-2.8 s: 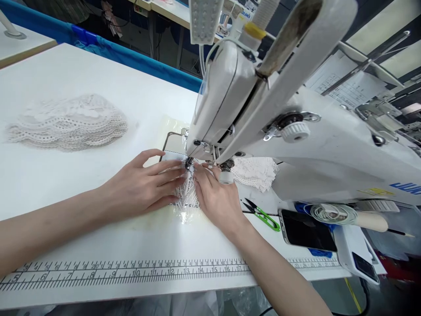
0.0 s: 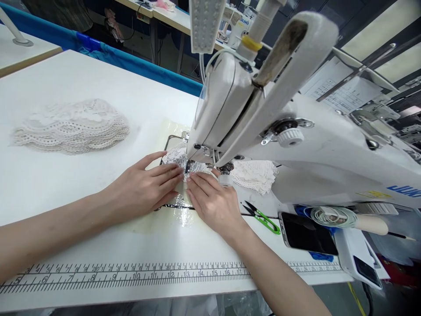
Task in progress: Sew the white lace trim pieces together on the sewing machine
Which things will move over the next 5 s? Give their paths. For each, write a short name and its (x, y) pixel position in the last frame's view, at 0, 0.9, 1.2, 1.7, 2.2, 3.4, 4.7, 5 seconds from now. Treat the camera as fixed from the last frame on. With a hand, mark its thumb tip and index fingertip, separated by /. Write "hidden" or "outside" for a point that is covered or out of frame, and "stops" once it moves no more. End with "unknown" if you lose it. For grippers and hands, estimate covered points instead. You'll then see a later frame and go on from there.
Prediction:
white lace trim piece: (184, 168) (181, 153) (176, 149) (157, 226) (170, 194) (166, 202) (170, 195) (167, 182)
left hand: (177, 188)/(184, 179) (179, 179)/(184, 166) (178, 181)/(178, 171) (175, 191)/(169, 191) (186, 200)/(175, 195) (155, 190)/(159, 202) (174, 192)/(177, 182) (170, 195)/(184, 192)
right hand: (190, 188)/(186, 181) (191, 185)/(190, 175) (196, 182)/(194, 175) (188, 189)/(185, 187) (174, 206)/(180, 197) (193, 198)/(181, 201) (185, 187)/(184, 194) (189, 181)/(188, 186)

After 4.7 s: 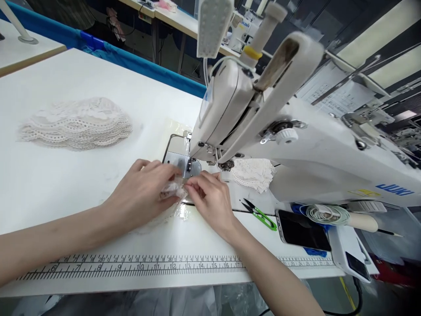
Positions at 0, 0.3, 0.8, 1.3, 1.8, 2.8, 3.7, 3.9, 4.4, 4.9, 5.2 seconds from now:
white lace trim piece: (172, 192) (170, 179) (169, 176) (170, 170) (171, 169) (182, 172) (179, 168) (180, 168) (179, 170) (180, 174) (177, 167)
left hand: (176, 189)/(179, 180) (173, 192)/(186, 189) (178, 186)/(188, 181) (179, 181)/(188, 179) (180, 180)/(188, 177) (170, 172)/(179, 181) (173, 182)/(187, 182) (172, 181)/(188, 179) unknown
right hand: (187, 185)/(185, 191) (190, 179)/(189, 184) (201, 185)/(191, 179) (200, 184)/(191, 174) (200, 182)/(192, 172) (196, 180)/(190, 185) (198, 182)/(192, 187) (198, 181)/(190, 184) (196, 173)/(191, 177) (196, 182)/(190, 187) (198, 182)/(193, 188)

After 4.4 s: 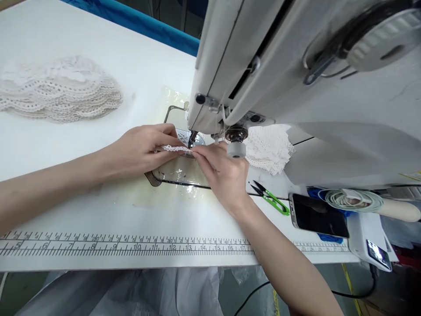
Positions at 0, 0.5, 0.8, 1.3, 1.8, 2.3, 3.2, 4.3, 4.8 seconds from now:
white lace trim piece: (178, 147) (179, 151) (175, 142) (177, 141) (174, 137) (170, 132) (169, 125) (182, 171) (190, 166)
right hand: (197, 150)/(193, 155) (198, 160)/(192, 166) (200, 160)/(195, 168) (202, 161)/(193, 166) (206, 158)/(192, 158) (200, 166)/(188, 162) (207, 160)/(190, 155) (200, 164)/(188, 161) (214, 168)/(192, 164)

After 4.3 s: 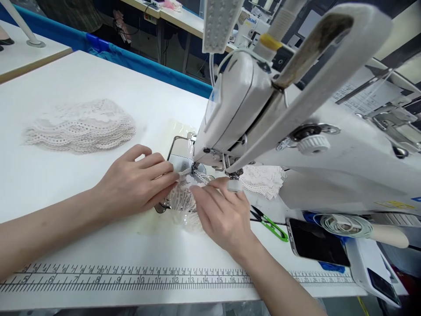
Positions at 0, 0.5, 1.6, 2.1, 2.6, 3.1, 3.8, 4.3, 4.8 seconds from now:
white lace trim piece: (186, 198) (193, 192) (201, 183) (202, 183) (194, 190) (198, 190) (199, 190) (198, 190) (195, 189)
left hand: (175, 179)/(176, 178) (167, 180)/(186, 188) (166, 187)/(185, 194) (167, 186)/(191, 189) (167, 191)/(192, 191) (170, 192)/(188, 195) (170, 191)/(185, 196) (167, 189)/(189, 197) (169, 192)/(185, 200)
right hand: (203, 192)/(192, 190) (214, 195)/(194, 190) (198, 202)/(187, 206) (203, 203)/(188, 206) (202, 190)/(195, 182) (198, 196)/(198, 183) (197, 197)/(197, 182) (195, 198)/(197, 182) (197, 195)/(196, 188)

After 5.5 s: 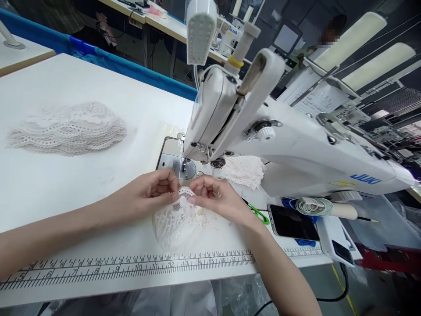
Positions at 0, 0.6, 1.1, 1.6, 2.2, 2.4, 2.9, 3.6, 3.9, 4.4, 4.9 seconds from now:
left hand: (180, 193)/(176, 195) (179, 194)/(185, 187) (181, 191)/(184, 197) (170, 192)/(173, 197) (175, 196)/(177, 201) (177, 197)/(178, 202) (172, 196)/(178, 203) (174, 199)/(179, 206) stops
right hand: (183, 200)/(189, 194) (188, 192)/(195, 193) (187, 191)/(192, 194) (178, 203)/(182, 207) (181, 200)/(180, 203) (182, 200)/(179, 203) (188, 198)/(181, 202) (191, 197)/(183, 202) (195, 197)/(186, 197) (189, 200)/(183, 203) (192, 193)/(186, 200)

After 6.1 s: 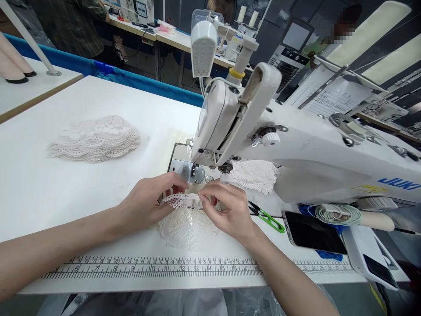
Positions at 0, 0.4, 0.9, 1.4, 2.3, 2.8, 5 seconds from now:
white lace trim piece: (184, 220) (185, 217) (187, 214) (189, 211) (184, 215) (181, 221) (182, 214)
right hand: (205, 194)/(198, 199) (206, 194)/(199, 198) (207, 192)/(200, 193) (211, 190)/(207, 193) (199, 194)/(197, 199) (200, 197)/(196, 203) (217, 188)/(213, 189)

